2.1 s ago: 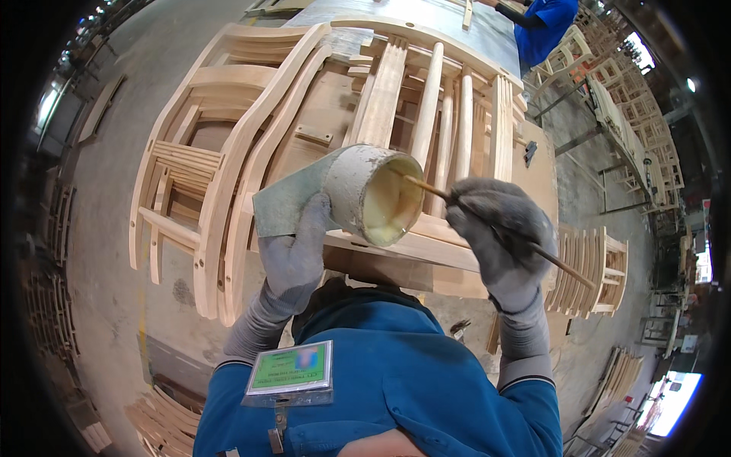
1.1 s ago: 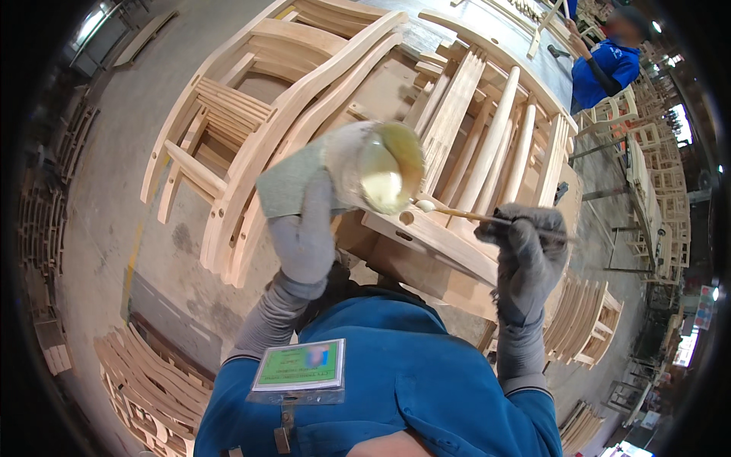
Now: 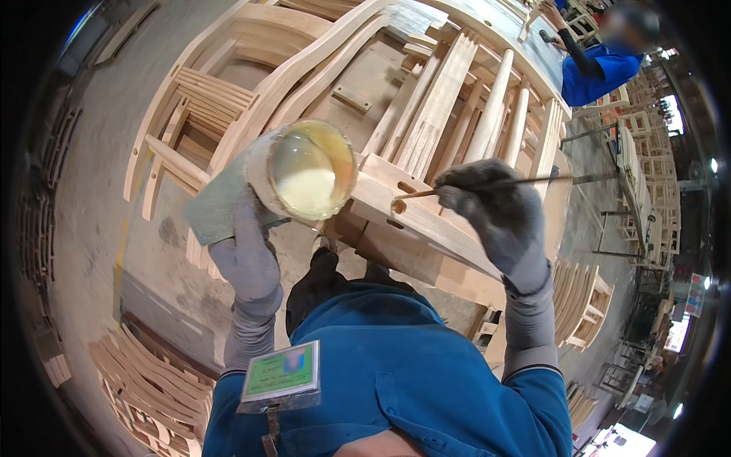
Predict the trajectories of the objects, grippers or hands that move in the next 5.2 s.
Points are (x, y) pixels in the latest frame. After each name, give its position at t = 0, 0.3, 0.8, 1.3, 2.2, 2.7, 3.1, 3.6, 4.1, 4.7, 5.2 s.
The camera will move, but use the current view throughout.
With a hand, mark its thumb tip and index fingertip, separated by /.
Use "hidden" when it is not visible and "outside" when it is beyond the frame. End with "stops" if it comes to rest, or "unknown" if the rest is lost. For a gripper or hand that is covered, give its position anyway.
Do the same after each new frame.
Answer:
glue cup with green handle: (286, 176) (351, 175) (405, 154) (363, 115) (346, 109) (507, 171) (555, 202) (548, 197) (528, 180) (501, 179) (499, 179)
thin wooden glue stick: (493, 185) (522, 222) (528, 243) (549, 24) (530, 14) (649, 211) (630, 261) (605, 258) (585, 262) (596, 111) (587, 100)
left hand: (241, 199)/(238, 176) (300, 193)/(289, 161) (357, 166)/(352, 137) (326, 123)/(323, 103) (302, 120)/(303, 101) (486, 167)/(482, 144) (531, 210)/(538, 180) (526, 211)/(525, 179) (510, 197)/(506, 170) (489, 187)/(480, 165) (482, 199)/(488, 175)
right hand: (452, 197)/(458, 181) (487, 227)/(507, 206) (509, 259)/(528, 234) (553, 15)/(548, 20) (517, 8)/(520, 10) (649, 208)/(649, 202) (622, 261)/(632, 254) (603, 261)/(611, 253) (585, 261)/(588, 255) (602, 103)/(596, 106) (586, 89)/(584, 96)

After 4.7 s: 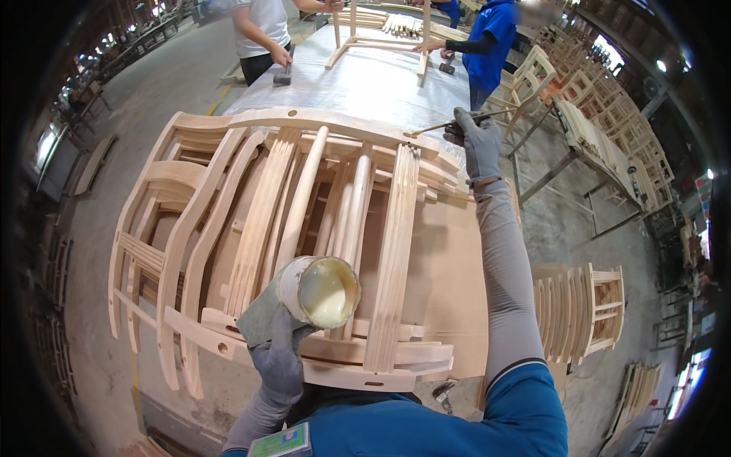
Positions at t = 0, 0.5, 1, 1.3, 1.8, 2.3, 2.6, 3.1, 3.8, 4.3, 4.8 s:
glue cup with green handle: (308, 295) (307, 295) (307, 295) (304, 294) (297, 291) (316, 301) (306, 315) (327, 359) (301, 329) (299, 331) (283, 337)
thin wooden glue stick: (459, 122) (448, 115) (434, 103) (444, 106) (457, 136) (457, 335) (397, 424) (423, 440) (437, 396) (423, 406) (417, 404)
left hand: (283, 313)/(282, 290) (291, 322)/(286, 299) (278, 314)/(275, 293) (279, 315)/(276, 294) (294, 324)/(266, 299) (280, 322)/(277, 294) (277, 343)/(270, 313) (288, 373)/(292, 348) (270, 342)/(278, 321) (266, 346)/(269, 320) (246, 350)/(249, 323)
right hand: (461, 108)/(459, 115) (439, 104)/(443, 114) (422, 96)/(431, 102) (429, 98)/(436, 110) (454, 126)/(453, 127) (436, 335)/(456, 322) (386, 418)/(393, 417) (414, 442)/(434, 440) (443, 394)/(442, 389) (400, 398)/(408, 395) (393, 395)/(404, 399)

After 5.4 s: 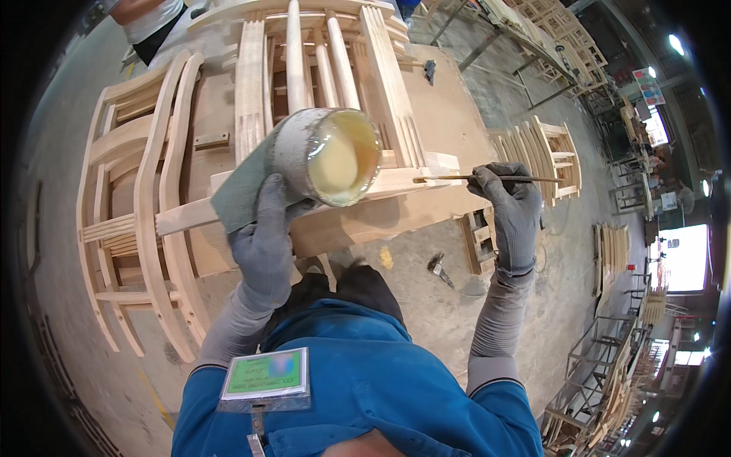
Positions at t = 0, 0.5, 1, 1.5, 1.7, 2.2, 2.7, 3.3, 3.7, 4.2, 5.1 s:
glue cup with green handle: (311, 161) (345, 220) (310, 380) (311, 456) outside (197, 449) (132, 383) (126, 369) (125, 367) (124, 369) (105, 369)
thin wooden glue stick: (489, 178) (533, 245) (427, 433) outside outside outside (166, 394) (166, 317) (165, 324) (162, 319) (119, 411)
left hand: (273, 186)/(273, 158) (322, 239)/(328, 216) (283, 389)/(283, 372) outside/(281, 452) outside (188, 455)/(178, 440) (129, 392)/(128, 382) (120, 380)/(119, 369) (119, 379)/(118, 369) (116, 381)/(116, 370) (113, 389)/(106, 379)
right hand: (490, 172)/(491, 171) (561, 257)/(547, 241) (414, 421)/(427, 426) outside outside outside (166, 398)/(167, 391) (160, 315)/(165, 314) (158, 316)/(165, 321) (156, 312)/(162, 317) (122, 415)/(120, 415)

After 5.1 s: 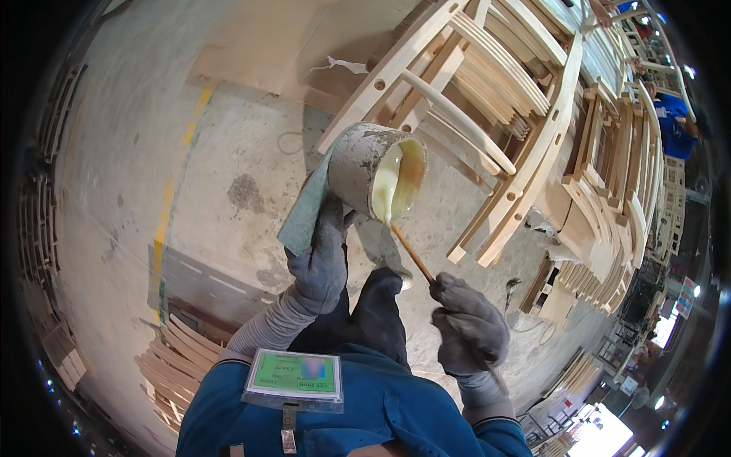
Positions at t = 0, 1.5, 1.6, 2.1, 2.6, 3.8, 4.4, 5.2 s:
glue cup with green handle: (365, 176) (270, 182) (268, 181) (332, 98) (449, 35) (364, 39) (362, 38) (470, 46)
thin wooden glue stick: (448, 303) (406, 61) (404, 58) (501, 65) (542, 110) outside (493, 10) (564, 82)
left hand: (324, 223)/(322, 192) (254, 216)/(249, 201) (248, 214)/(245, 199) (299, 123)/(297, 104) (424, 62)/(420, 44) (342, 42)/(338, 39) (340, 37)/(337, 37) (447, 65)/(441, 33)
right hand: (436, 313)/(449, 314) (384, 70)/(394, 67) (382, 70)/(391, 66) (483, 64)/(489, 53) (531, 114)/(538, 101) outside (477, 5)/(478, 4) (554, 84)/(558, 77)

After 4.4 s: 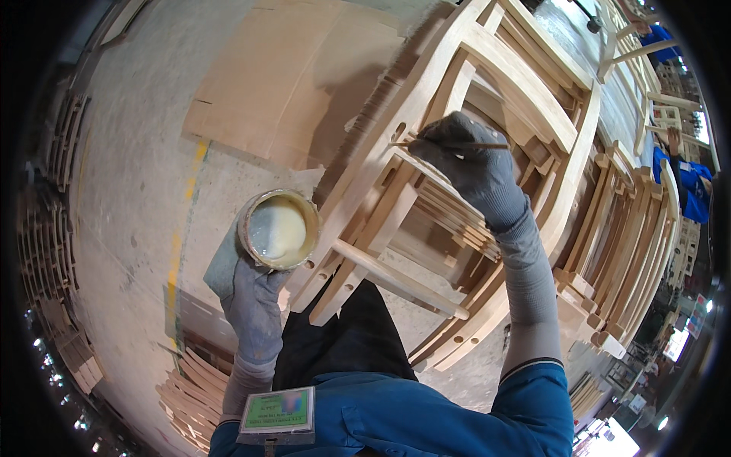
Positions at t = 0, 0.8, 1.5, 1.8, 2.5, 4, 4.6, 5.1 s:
glue cup with green handle: (272, 233) (407, 219) (461, 250) (444, 251) (395, 242) (378, 365) (505, 443) (537, 444)
thin wooden glue stick: (451, 145) (506, 315) (519, 361) (578, 308) (569, 250) (495, 456) outside outside
left hand: (242, 260)/(248, 234) (368, 260)/(354, 231) (418, 279)/(419, 245) (413, 270)/(417, 240) (362, 261)/(365, 231) (326, 370)/(345, 343) (499, 445)/(510, 436) (537, 444)/(545, 435)
right hand: (425, 140)/(428, 135) (486, 323)/(498, 312) (508, 376)/(521, 373) (583, 311)/(584, 304) (551, 251)/(557, 251) (501, 449)/(506, 447) outside outside

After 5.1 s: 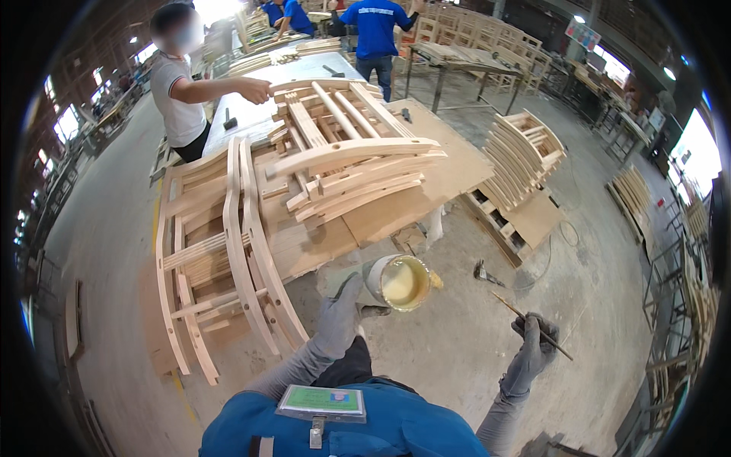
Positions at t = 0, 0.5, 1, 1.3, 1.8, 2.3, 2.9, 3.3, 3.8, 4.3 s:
glue cup with green handle: (388, 282) (389, 190) (298, 165) (307, 163) (294, 170) (317, 118) (327, 116) (348, 119) (338, 130) (330, 132)
thin wooden glue stick: (532, 326) (530, 217) (448, 137) (377, 126) (356, 120) (376, 79) (386, 114) (402, 110) (424, 114) (417, 117)
left hand: (357, 282)/(369, 268) (361, 193)/(367, 186) (290, 171)/(283, 164) (300, 169)/(290, 163) (285, 175)/(276, 172) (300, 128)/(303, 126) (321, 132)/(316, 127) (331, 134)/(332, 129) (324, 139)/(323, 138) (317, 139)/(315, 139)
right hand: (537, 320)/(537, 318) (525, 213)/(529, 207) (440, 124)/(440, 120) (367, 132)/(373, 114) (350, 125)/(351, 109) (373, 83)/(373, 75) (384, 119)/(383, 112) (400, 112)/(403, 107) (416, 114)/(420, 119) (408, 123)/(412, 125)

